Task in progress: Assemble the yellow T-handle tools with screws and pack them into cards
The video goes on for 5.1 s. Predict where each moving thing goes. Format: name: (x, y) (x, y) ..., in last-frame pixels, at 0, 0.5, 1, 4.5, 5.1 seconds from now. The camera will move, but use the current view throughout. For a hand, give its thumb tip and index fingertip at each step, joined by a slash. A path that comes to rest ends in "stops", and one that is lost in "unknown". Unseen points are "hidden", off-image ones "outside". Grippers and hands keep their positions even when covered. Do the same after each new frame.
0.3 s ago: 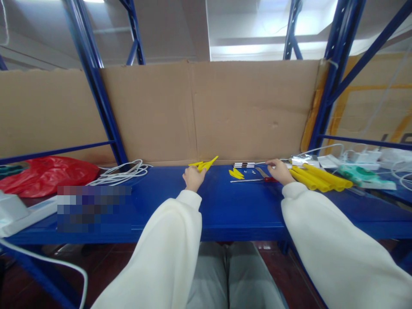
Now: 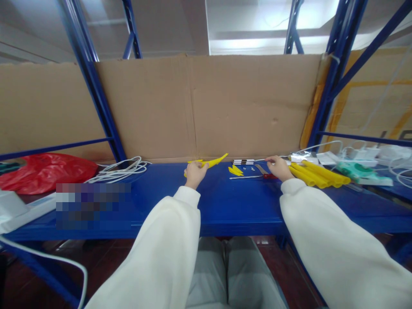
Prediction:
yellow T-shaped scraper handle: (213, 162) (217, 171) (217, 172) (223, 181) (223, 178)
metal scraper blade: (262, 170) (262, 170) (262, 170) (255, 161) (229, 172)
left hand: (205, 164)/(205, 167) (214, 181)/(211, 171) (208, 178)/(215, 175) (222, 183)/(224, 179) (222, 179)/(224, 173)
right hand: (268, 162)/(262, 161) (267, 162)/(262, 162) (268, 165)/(263, 163) (256, 159)/(257, 164) (231, 177)/(235, 181)

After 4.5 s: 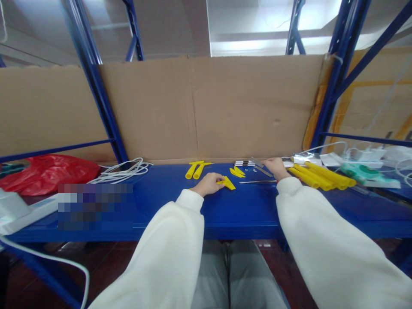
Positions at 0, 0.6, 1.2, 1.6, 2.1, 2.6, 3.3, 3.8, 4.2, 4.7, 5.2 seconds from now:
metal scraper blade: (257, 162) (231, 173) (230, 174) (230, 176) (235, 182) (240, 185) (235, 181) (234, 184) stops
yellow plastic clamp plate: (235, 173) (235, 173) (235, 173) (235, 173) (235, 173) (235, 173) (235, 173) (235, 173) (237, 169) (239, 165) (240, 170)
left hand: (223, 184)/(225, 180) (224, 181)/(226, 175) (224, 179)/(227, 173) (223, 180)/(229, 176) (227, 184)/(234, 181) (230, 185)/(238, 182) (227, 183)/(233, 179) (226, 185)/(232, 183) (226, 187)/(232, 186) (226, 187)/(229, 186) (226, 186)/(228, 185)
right hand: (259, 160)/(259, 165) (233, 179)/(237, 183) (233, 180)/(238, 185) (232, 181)/(238, 187) (232, 174)/(238, 179) (231, 175)/(239, 176) (246, 173)/(243, 175) (241, 173)/(242, 172) (239, 174)/(240, 171) (246, 166)/(244, 167) (240, 162)/(241, 165)

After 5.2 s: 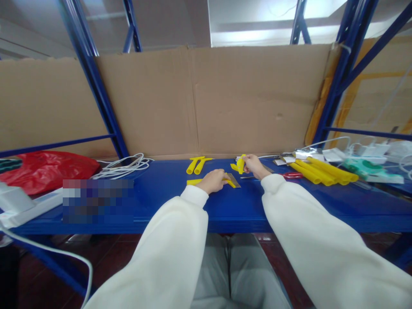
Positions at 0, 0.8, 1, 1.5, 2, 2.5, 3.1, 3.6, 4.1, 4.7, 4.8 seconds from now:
metal scraper blade: (234, 181) (235, 181) (235, 182) (235, 181) (236, 184) hidden hidden hidden (242, 178) stops
yellow plastic clamp plate: (241, 165) (237, 171) (236, 171) (236, 172) (235, 175) (233, 178) (233, 180) (234, 181) (237, 176) stops
left hand: (226, 182)/(229, 180) (226, 181)/(232, 181) (226, 182)/(230, 181) (226, 182)/(232, 181) (225, 182)/(228, 177) (225, 182)/(228, 177) (225, 182)/(230, 177) (225, 180)/(229, 181) (230, 176)/(233, 179) (230, 180)/(238, 175) (229, 180)/(237, 175)
right hand: (241, 158)/(242, 160) (234, 169)/(237, 166) (232, 169)/(237, 168) (233, 169)/(239, 168) (231, 172)/(239, 170) (230, 174)/(237, 172) (230, 175)/(236, 172) (229, 169)/(237, 168) unknown

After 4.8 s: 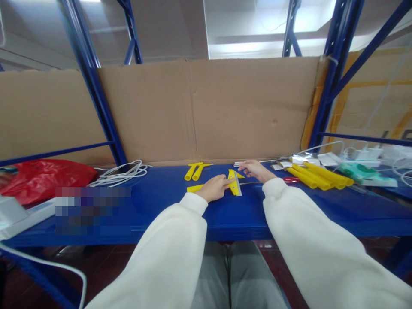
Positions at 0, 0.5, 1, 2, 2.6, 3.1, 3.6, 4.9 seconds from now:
right hand: (238, 166)/(239, 167) (253, 172)/(246, 171) (250, 172)/(245, 172) (234, 176)/(235, 176) (247, 171)/(246, 173) (253, 173)/(244, 174) (258, 168)/(255, 168) unknown

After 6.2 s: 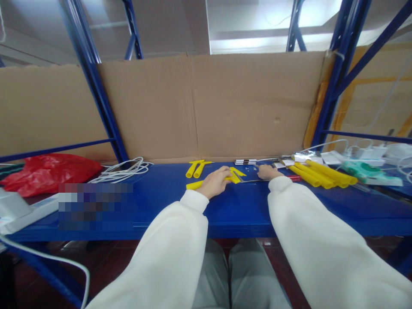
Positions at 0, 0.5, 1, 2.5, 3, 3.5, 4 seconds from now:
yellow T-shaped scraper handle: (224, 179) (220, 174) hidden (215, 191) (215, 191) (215, 192) hidden
yellow plastic clamp plate: (234, 178) (229, 170) hidden hidden hidden hidden hidden
left hand: (228, 179)/(233, 177) (223, 176)/(226, 170) unknown
right hand: (258, 172)/(257, 169) (243, 168)/(244, 172) (229, 168)/(231, 170) (227, 172)/(232, 169) stops

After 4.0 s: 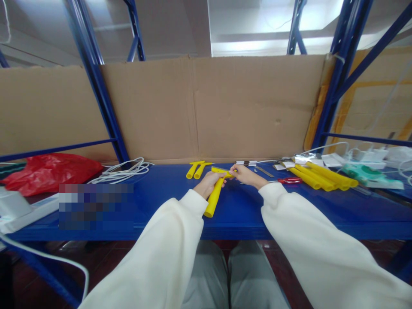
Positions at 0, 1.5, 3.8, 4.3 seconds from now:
red-handled screwdriver: (285, 181) (285, 181) (280, 181) (271, 176)
right hand: (226, 172)/(231, 173) (225, 174)/(232, 170) (283, 184)/(283, 181) (271, 179)/(270, 178)

